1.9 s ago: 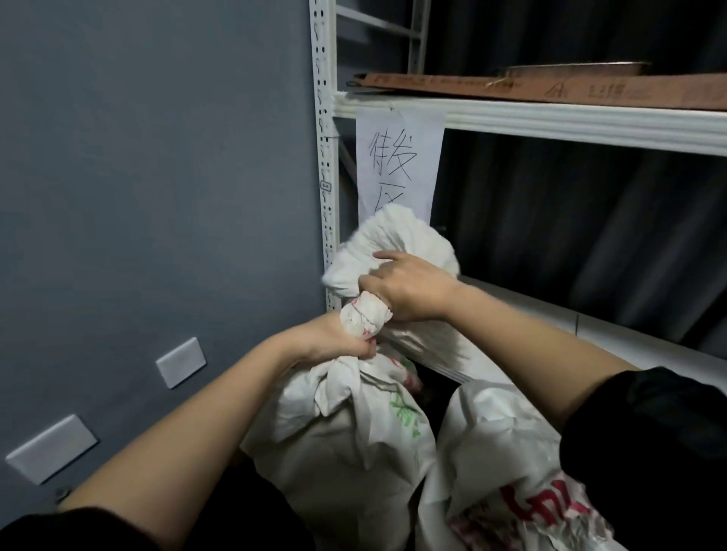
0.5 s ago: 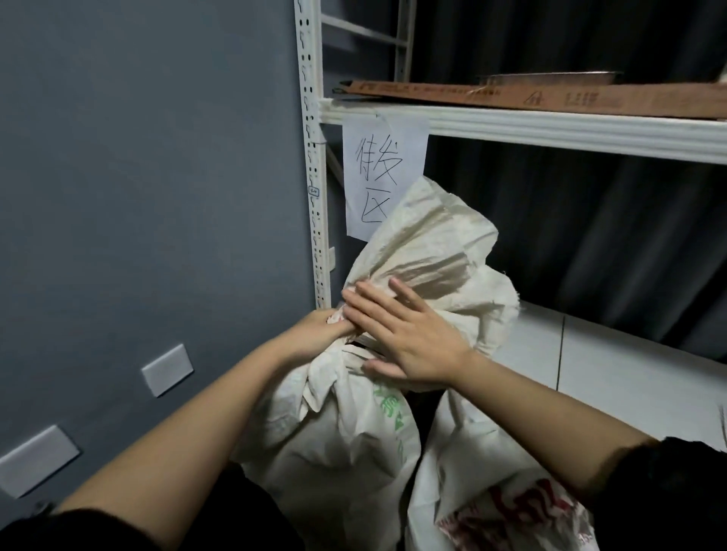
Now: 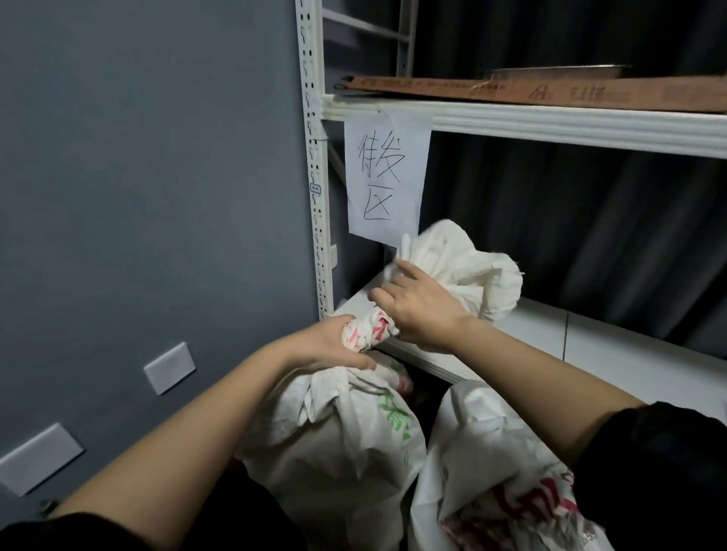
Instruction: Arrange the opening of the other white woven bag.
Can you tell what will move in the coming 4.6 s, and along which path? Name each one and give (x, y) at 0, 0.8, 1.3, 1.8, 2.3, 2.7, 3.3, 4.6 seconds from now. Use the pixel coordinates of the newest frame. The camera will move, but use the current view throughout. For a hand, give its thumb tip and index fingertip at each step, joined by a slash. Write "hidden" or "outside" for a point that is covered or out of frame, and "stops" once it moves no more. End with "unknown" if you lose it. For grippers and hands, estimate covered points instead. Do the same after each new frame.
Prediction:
left hand: (377, 365)/(368, 337) (363, 343)/(377, 315) (372, 330)/(374, 296) (372, 351)/(378, 315) (362, 350)/(346, 320) (333, 347)/(319, 326) (330, 330)/(330, 312) (331, 311)/(339, 320)
right hand: (391, 315)/(386, 298) (403, 339)/(416, 345) (383, 240)/(375, 238) (398, 345)/(375, 285) (399, 328)/(401, 314) (391, 340)/(382, 333) (366, 349)/(373, 326) (377, 337)/(376, 324)

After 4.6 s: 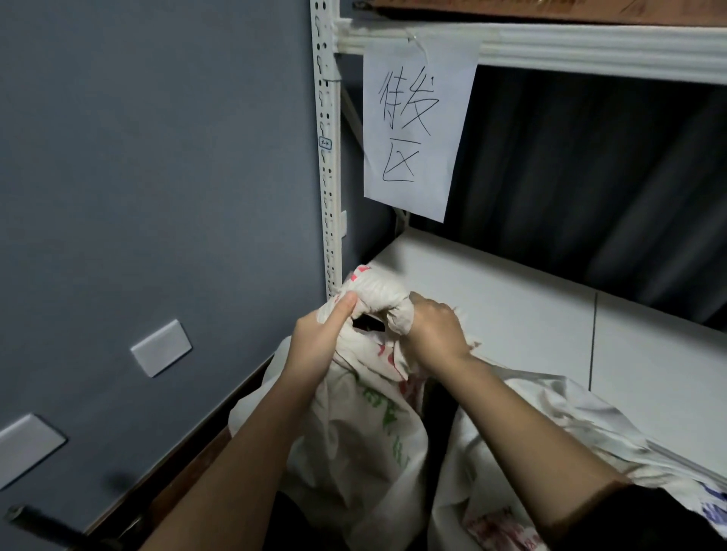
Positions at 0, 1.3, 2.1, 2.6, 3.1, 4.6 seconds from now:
white woven bag with green and red print: (358, 415) (359, 432) (357, 438) (354, 449) (358, 446) (337, 433)
left hand: (351, 294)/(359, 304) (402, 387)/(363, 329) unknown
right hand: (403, 324)/(401, 308) (345, 314)/(344, 294) (342, 323)/(374, 291) (322, 325)/(373, 294) (334, 344)/(345, 296) (331, 376)/(341, 351)

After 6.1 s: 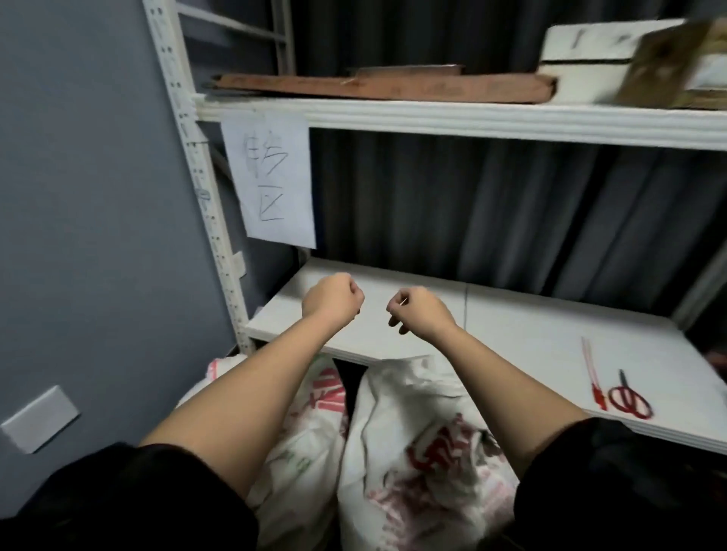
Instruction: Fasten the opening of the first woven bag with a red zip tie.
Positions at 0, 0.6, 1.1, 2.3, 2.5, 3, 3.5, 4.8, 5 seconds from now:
red zip tie: (594, 377) (594, 377) (594, 377) (606, 364) (609, 350) (537, 288) (486, 320) (472, 266) (449, 285)
left hand: (351, 289)/(356, 299) (561, 316)/(564, 325) (576, 352)/(577, 359) (576, 360)/(575, 366) (579, 339)/(580, 340) (530, 277)/(523, 281) (456, 341)/(475, 307) (434, 361)/(426, 347) (429, 360)/(421, 347)
right hand: (394, 307)/(389, 312) (625, 345)/(616, 348) (620, 387)/(620, 393) (634, 395)/(637, 393) (641, 376)/(642, 372) (577, 294)/(576, 288) (515, 376)/(521, 376) (444, 325)/(459, 323) (459, 328)/(455, 339)

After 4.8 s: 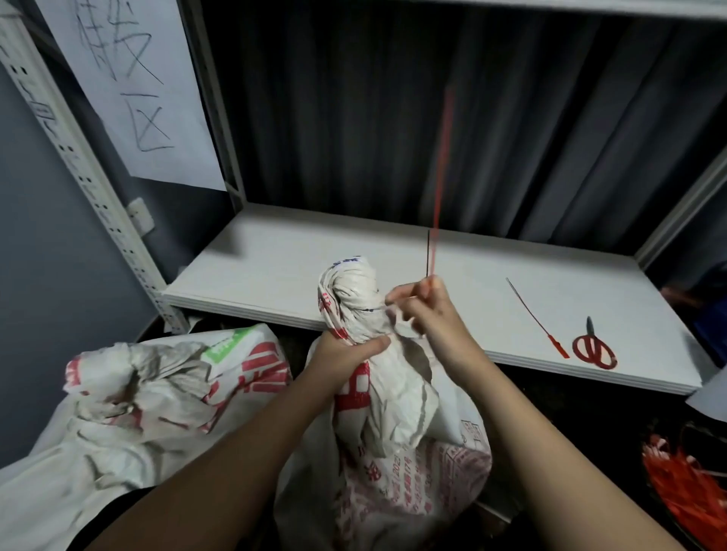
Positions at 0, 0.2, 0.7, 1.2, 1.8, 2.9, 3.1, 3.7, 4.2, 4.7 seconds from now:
white woven bag with red and blue print: (386, 420) (381, 420) (387, 427) (385, 433) (384, 432) (378, 435) (376, 436) (375, 444) (381, 450) (381, 450)
red zip tie: (437, 210) (406, 237) (346, 280) (295, 349) hidden hidden (344, 321) (372, 345) (400, 343) (397, 347)
left hand: (387, 341)/(377, 321) (380, 341)/(370, 321) (401, 357)/(371, 323) (395, 359)/(370, 318) (393, 364)/(359, 328) (364, 344)/(356, 329) (324, 327)/(335, 334) (360, 336)/(363, 356) (361, 335)/(370, 341) (361, 333)/(368, 339)
right hand: (399, 295)/(419, 292) (418, 296)/(413, 312) (407, 326)/(392, 312) (409, 337)/(402, 333) (360, 358)/(381, 325) (354, 330)/(377, 318) (361, 331)/(379, 316) (380, 331)/(385, 339) (405, 339)/(391, 327) (395, 345)/(388, 345)

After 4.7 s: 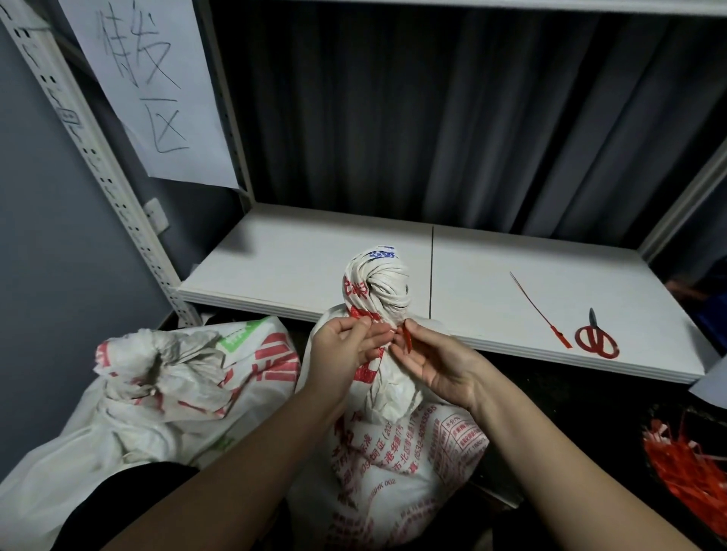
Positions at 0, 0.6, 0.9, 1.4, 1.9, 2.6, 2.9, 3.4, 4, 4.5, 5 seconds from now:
left hand: (368, 317)/(375, 322) (366, 314)/(376, 319) (369, 319)/(372, 319) (370, 318)/(373, 319) (370, 318)/(371, 320) (368, 318)/(372, 319) (368, 317)/(375, 318) (374, 319)/(377, 320) (380, 324)/(381, 328) (382, 324)/(380, 330) (377, 321)/(378, 326)
right hand: (400, 326)/(393, 328) (403, 328)/(406, 327) (405, 331)/(409, 329) (411, 319)/(413, 323) (409, 326)/(411, 327) (406, 329)/(409, 328) (406, 329)/(411, 329) (414, 328)/(412, 329) (414, 330)/(405, 330) stops

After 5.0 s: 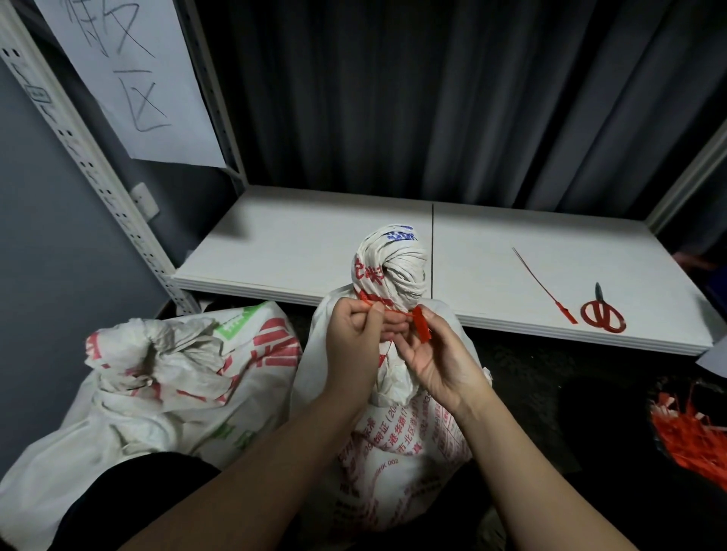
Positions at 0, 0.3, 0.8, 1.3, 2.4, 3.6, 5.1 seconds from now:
red zip tie: (413, 315) (413, 316) (413, 318) (411, 318) (409, 317) (411, 325) (363, 304)
left hand: (376, 302)/(377, 308) (378, 303)/(377, 309) (380, 304)/(379, 310) (377, 302)/(377, 305) (374, 303)/(374, 309) (397, 315)/(395, 329) (362, 311)/(356, 315)
right hand: (417, 311)/(405, 311) (419, 310)/(401, 311) (418, 314)/(406, 312) (414, 315)/(408, 311) (414, 311)/(412, 314) (412, 315)/(411, 323) (370, 307)/(381, 318)

